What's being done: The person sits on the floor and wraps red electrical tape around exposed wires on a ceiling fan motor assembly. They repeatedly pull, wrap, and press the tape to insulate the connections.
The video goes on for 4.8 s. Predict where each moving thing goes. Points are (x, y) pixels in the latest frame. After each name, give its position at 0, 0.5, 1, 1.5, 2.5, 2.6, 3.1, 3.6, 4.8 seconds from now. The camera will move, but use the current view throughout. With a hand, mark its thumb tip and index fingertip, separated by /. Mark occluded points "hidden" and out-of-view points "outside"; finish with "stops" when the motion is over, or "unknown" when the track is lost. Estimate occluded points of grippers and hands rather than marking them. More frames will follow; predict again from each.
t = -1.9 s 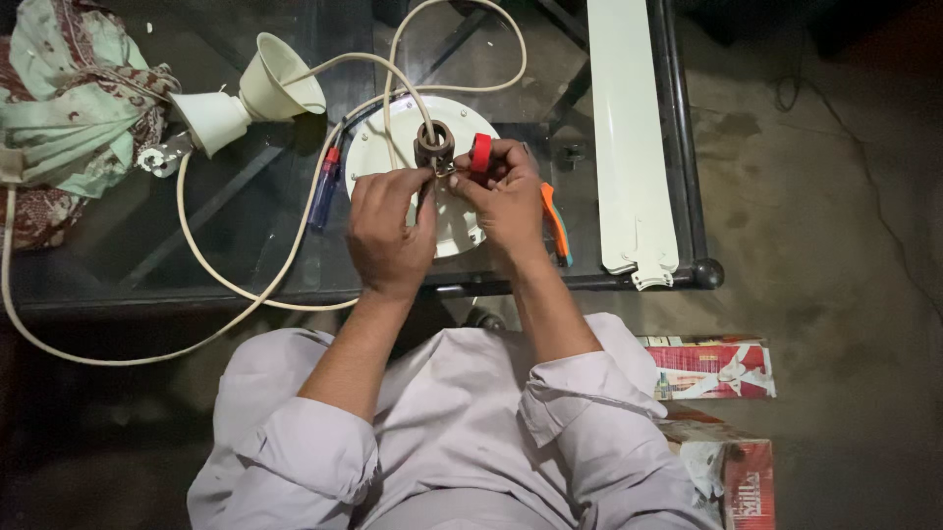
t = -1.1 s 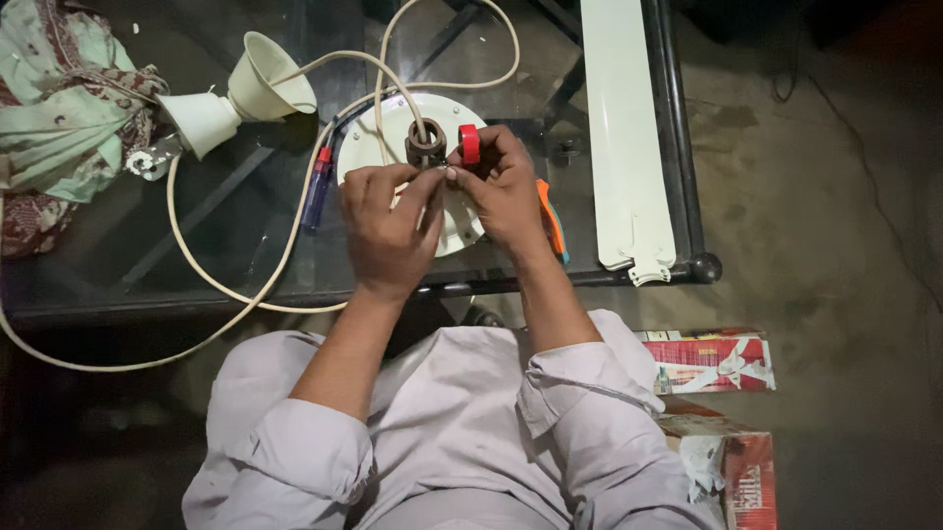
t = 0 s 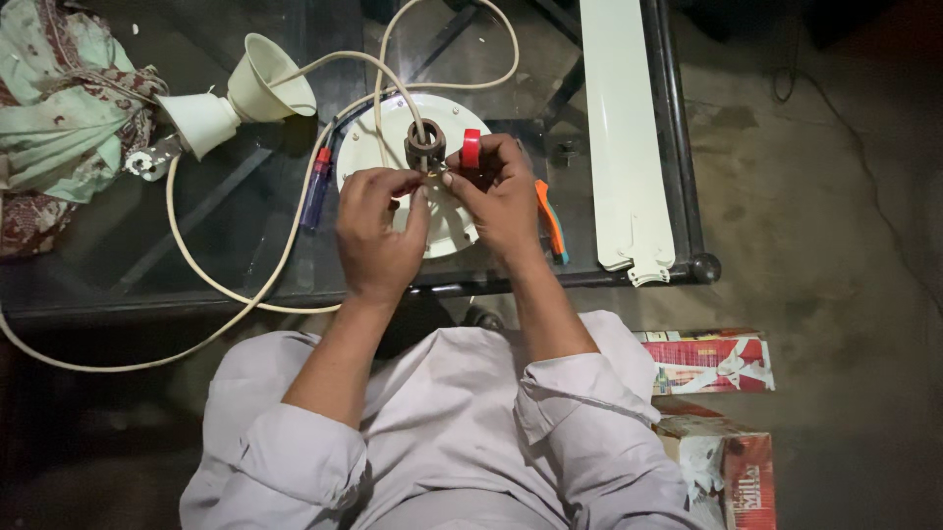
red electrical tape roll: (470, 149) (474, 175) (470, 192) (469, 192) (471, 189) (471, 189) (469, 190) (467, 187) (457, 186)
left hand: (420, 193)/(414, 177) (432, 201)/(428, 179) (456, 210)/(448, 187) (456, 218)/(454, 199) (456, 215)/(445, 196) (456, 215)/(452, 195) (459, 220)/(450, 203) (460, 217)/(441, 205) (440, 210)/(432, 189)
right hand: (448, 175)/(468, 151) (473, 195)/(470, 182) (474, 226)/(468, 200) (472, 223)/(468, 199) (467, 222)/(465, 196) (464, 219)/(465, 195) (472, 219)/(470, 199) (466, 217)/(471, 200) (458, 216)/(457, 203)

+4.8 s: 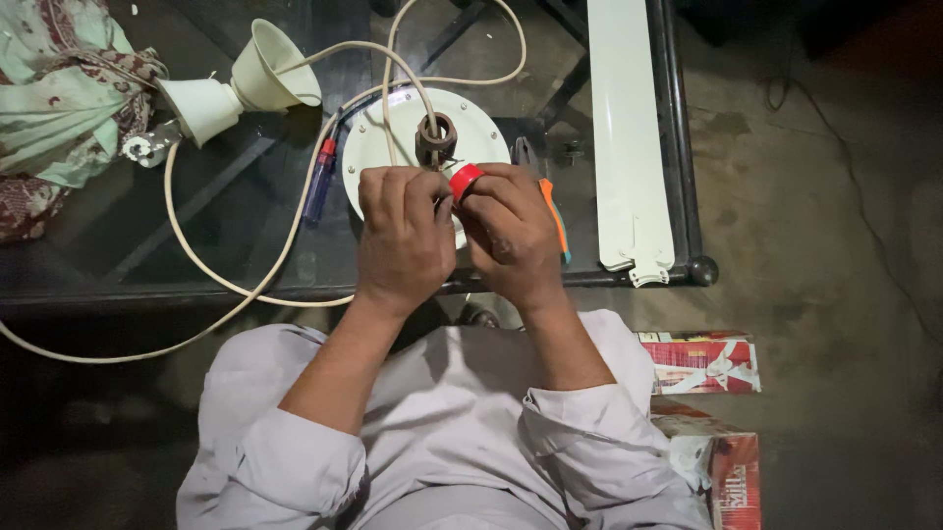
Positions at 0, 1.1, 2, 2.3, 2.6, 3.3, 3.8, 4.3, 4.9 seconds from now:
red electrical tape roll: (466, 183) (470, 179) (470, 206) (462, 211) (474, 217) (491, 186) (473, 195) (473, 194) (494, 193)
left hand: (447, 207)/(441, 185) (450, 205)/(452, 193) (460, 218)/(455, 200) (447, 200)/(443, 185) (460, 194)/(456, 182) (453, 169)/(452, 161) (452, 174)/(447, 168) (456, 187)/(449, 174) (459, 202)/(472, 210)
right hand: (465, 213)/(466, 200) (468, 212)/(474, 198) (465, 214)/(469, 216) (463, 209)/(480, 182) (471, 197)/(466, 195) (491, 168)/(486, 170) (473, 172)/(466, 179) (470, 165)/(466, 176) (489, 162)/(490, 169)

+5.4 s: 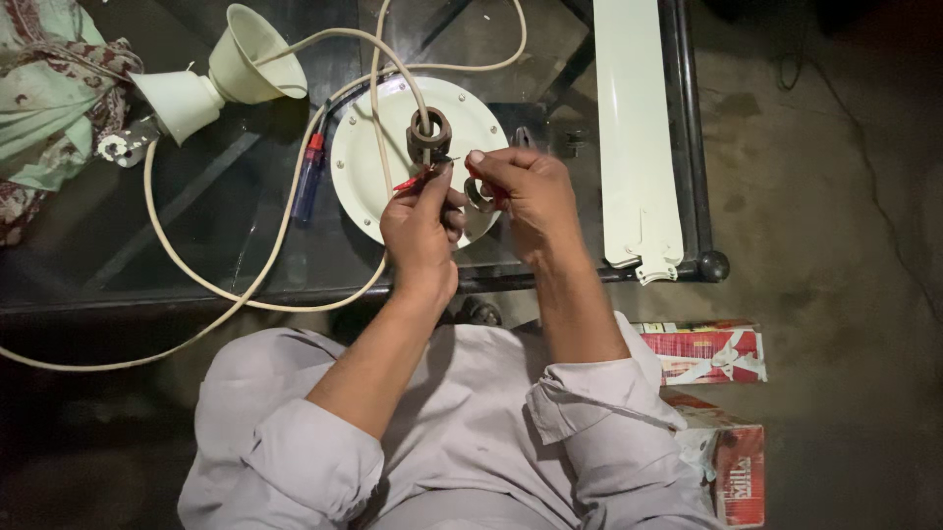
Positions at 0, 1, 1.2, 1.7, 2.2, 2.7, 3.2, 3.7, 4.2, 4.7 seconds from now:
left hand: (445, 167)/(451, 181) (452, 177)/(449, 168) (453, 176)/(450, 170) (451, 178)/(449, 170) (450, 176)/(452, 172) (456, 172)/(458, 179) (466, 189)/(461, 189) (465, 190)/(458, 179) (463, 187)/(458, 173) (462, 196)/(456, 180)
right hand: (476, 157)/(477, 165) (479, 158)/(470, 166) (484, 159)/(477, 166) (475, 161)/(472, 162) (474, 157)/(468, 153) (473, 160)/(465, 157) (470, 161)/(466, 156) (462, 164)/(466, 153) (466, 167)/(461, 160) (471, 185)/(463, 166)

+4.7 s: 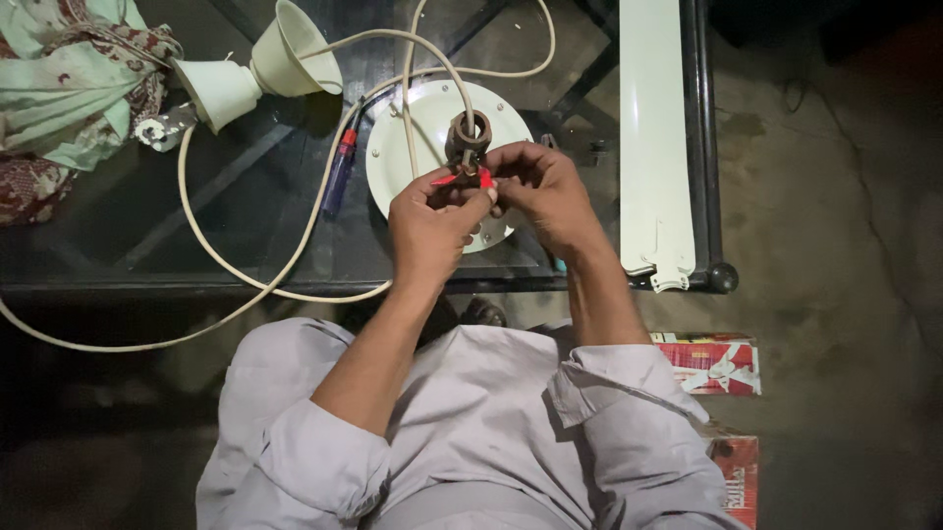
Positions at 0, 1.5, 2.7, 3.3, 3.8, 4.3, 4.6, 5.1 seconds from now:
red electrical tape roll: (497, 194) (487, 179) (488, 168) (488, 156) (494, 147) (497, 141) (501, 129) (504, 155)
left hand: (490, 193)/(482, 178) (476, 187)/(450, 168) (475, 166)/(486, 167) (474, 177)/(473, 150) (473, 175)/(483, 150) (469, 182)/(483, 154) (471, 181)/(480, 156) (465, 176)/(472, 156)
right hand: (495, 184)/(488, 166) (487, 153)/(498, 161) (494, 157)/(498, 149) (491, 160)/(492, 151) (492, 166)/(495, 153) (501, 144)/(518, 115) (494, 142)/(523, 104) (505, 178)/(536, 126)

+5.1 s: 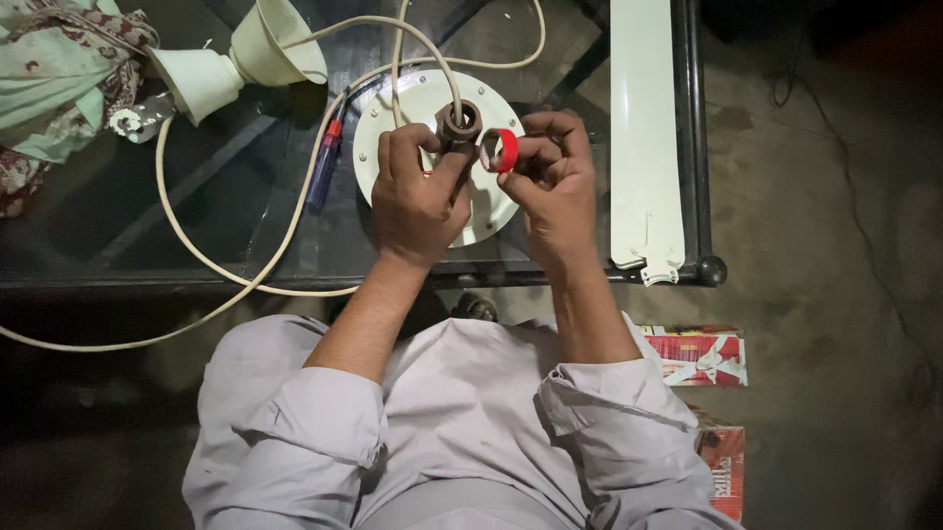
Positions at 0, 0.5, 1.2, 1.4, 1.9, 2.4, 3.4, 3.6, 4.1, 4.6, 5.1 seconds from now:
red electrical tape roll: (500, 150) (493, 188) (482, 181) (480, 178) (483, 166) (488, 143) (496, 125) (495, 125) hidden hidden hidden
left hand: (460, 171)/(467, 150) (462, 173)/(466, 155) (473, 160)/(471, 143) (474, 163)/(470, 149) (467, 166)/(464, 154) (469, 167)/(469, 150) (457, 181)/(467, 155) (453, 181)/(471, 151) (483, 145)/(493, 130) (486, 159)/(510, 118) (469, 185)/(475, 156)
right hand: (501, 173)/(532, 120) (493, 184)/(514, 162) (484, 193)/(498, 179) (485, 191)/(494, 179) (486, 178)/(499, 164) (490, 167)/(494, 147) (484, 159)/(496, 135) (483, 158)/(493, 136) (489, 159)/(498, 141) (487, 159)/(525, 111) (486, 156)/(521, 108)

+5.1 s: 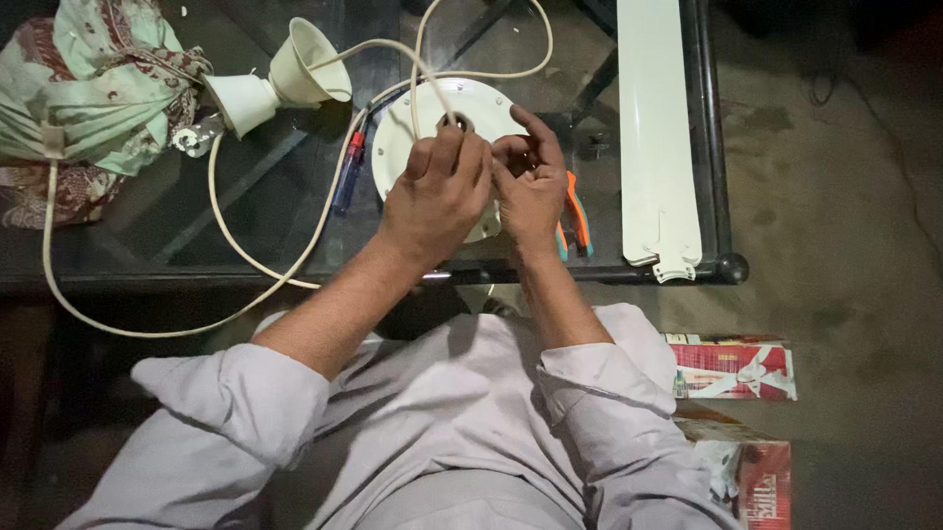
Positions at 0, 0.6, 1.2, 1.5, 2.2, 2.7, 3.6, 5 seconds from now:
red electrical tape roll: hidden (442, 170) (467, 170) (471, 168) (477, 174) (477, 165) (483, 170) (498, 121)
left hand: (466, 181)/(469, 154) (468, 192)/(457, 156) (455, 188)/(446, 171) (451, 170)/(405, 153) (460, 174)/(467, 152) (458, 164)/(456, 148) (458, 175)/(449, 157) (469, 168)/(471, 153)
right hand: (485, 157)/(515, 111) (490, 170)/(478, 147) (467, 186)/(488, 146) (461, 183)/(505, 145) (470, 193)/(488, 170) (474, 182)/(486, 165) (486, 176)/(486, 165) (490, 146)/(516, 122)

